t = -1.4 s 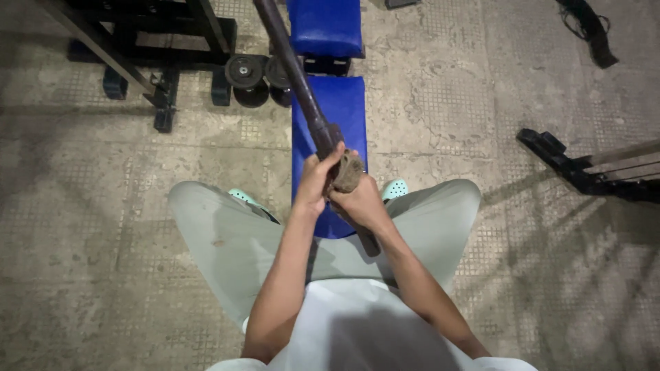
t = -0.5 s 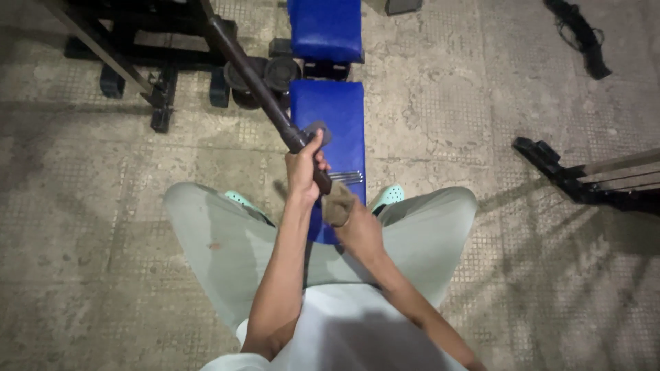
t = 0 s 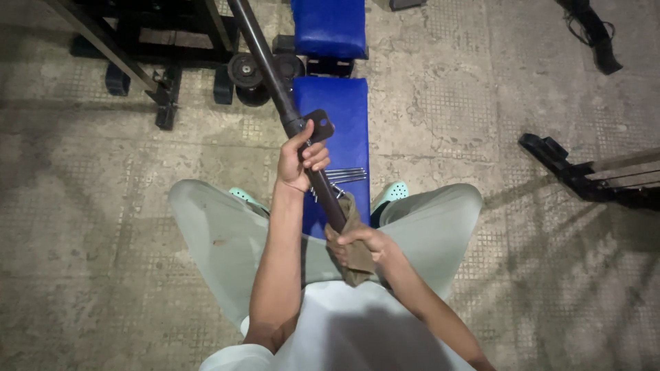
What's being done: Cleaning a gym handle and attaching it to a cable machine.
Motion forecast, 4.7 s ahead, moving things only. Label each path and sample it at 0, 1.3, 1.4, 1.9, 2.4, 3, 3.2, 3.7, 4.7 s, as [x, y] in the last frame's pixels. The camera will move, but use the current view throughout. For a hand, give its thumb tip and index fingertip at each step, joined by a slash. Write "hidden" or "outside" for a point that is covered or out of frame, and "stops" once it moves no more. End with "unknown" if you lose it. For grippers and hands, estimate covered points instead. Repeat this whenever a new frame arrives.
dark metal straight bar cable handle: [295, 127] [277, 137] [275, 132] [281, 134] [291, 137] [337, 142] [342, 143] [344, 140] [326, 137]
brown cleaning cloth: [353, 242] [363, 213] [364, 217] [354, 241] [369, 165] [364, 138] [370, 136] [376, 136] [330, 152]
left hand: [307, 123]/[321, 133] [290, 126]/[299, 136] [286, 124]/[292, 139] [288, 126]/[289, 148] [289, 132]/[319, 128] [352, 146]/[345, 174] [364, 152]/[355, 164] [331, 139]/[352, 169] [312, 149]/[325, 129]
right hand: [337, 244]/[329, 235] [341, 223]/[348, 218] [334, 220]/[343, 208] [324, 235]/[325, 227] [387, 148]/[371, 132] [352, 129]/[351, 152] [377, 122]/[359, 148] [364, 122]/[353, 155] [317, 158]/[338, 116]

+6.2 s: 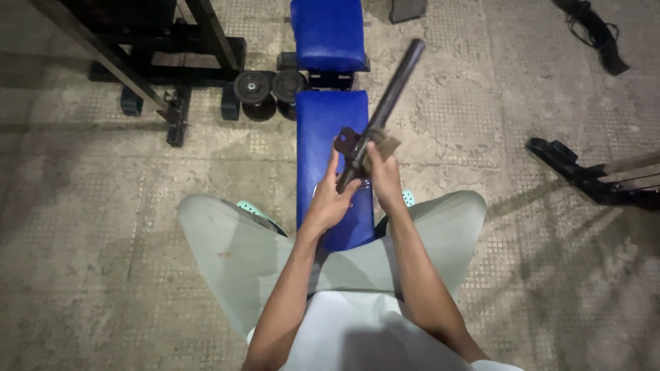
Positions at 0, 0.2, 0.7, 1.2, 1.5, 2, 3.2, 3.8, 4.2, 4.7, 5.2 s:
dark metal straight bar cable handle: [356, 157] [356, 144] [335, 139] [317, 137] [316, 145] [353, 157] [381, 153] [442, 61] outside outside outside
brown cleaning cloth: [381, 147] [381, 141] [356, 155] [345, 149] [337, 139] stops
left hand: [359, 183]/[332, 149] [356, 175]/[334, 144] [333, 165]/[315, 139] [322, 160]/[302, 141] [320, 167]/[302, 152] [354, 180]/[329, 158] [367, 190]/[364, 188] [403, 111]/[390, 102] outside outside outside
right hand: [373, 144]/[363, 147] [371, 142]/[393, 120] [352, 150]/[340, 145] [352, 141]/[358, 131] [350, 154]/[377, 143] [357, 140]/[347, 143] [399, 139]/[383, 142] [465, 48]/[441, 48] outside outside outside

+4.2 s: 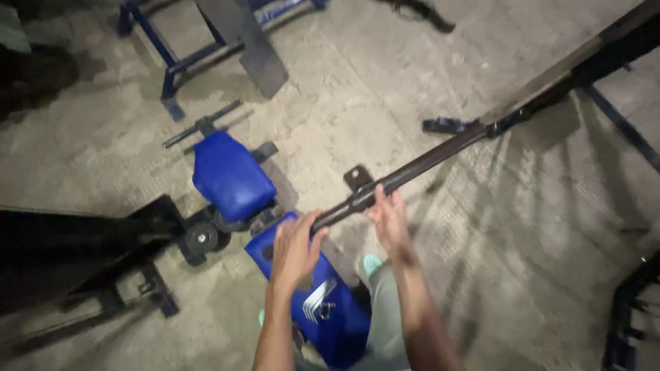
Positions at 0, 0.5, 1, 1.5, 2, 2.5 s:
dark metal straight bar cable handle: [364, 198] [451, 122] [471, 97] [458, 51] outside outside
left hand: [325, 234]/[318, 216] [406, 170]/[385, 158] [435, 144]/[427, 139] [437, 63]/[430, 63] outside outside
right hand: [380, 189]/[372, 186] [468, 112]/[458, 116] [489, 86]/[476, 87] [481, 40]/[470, 39] outside outside

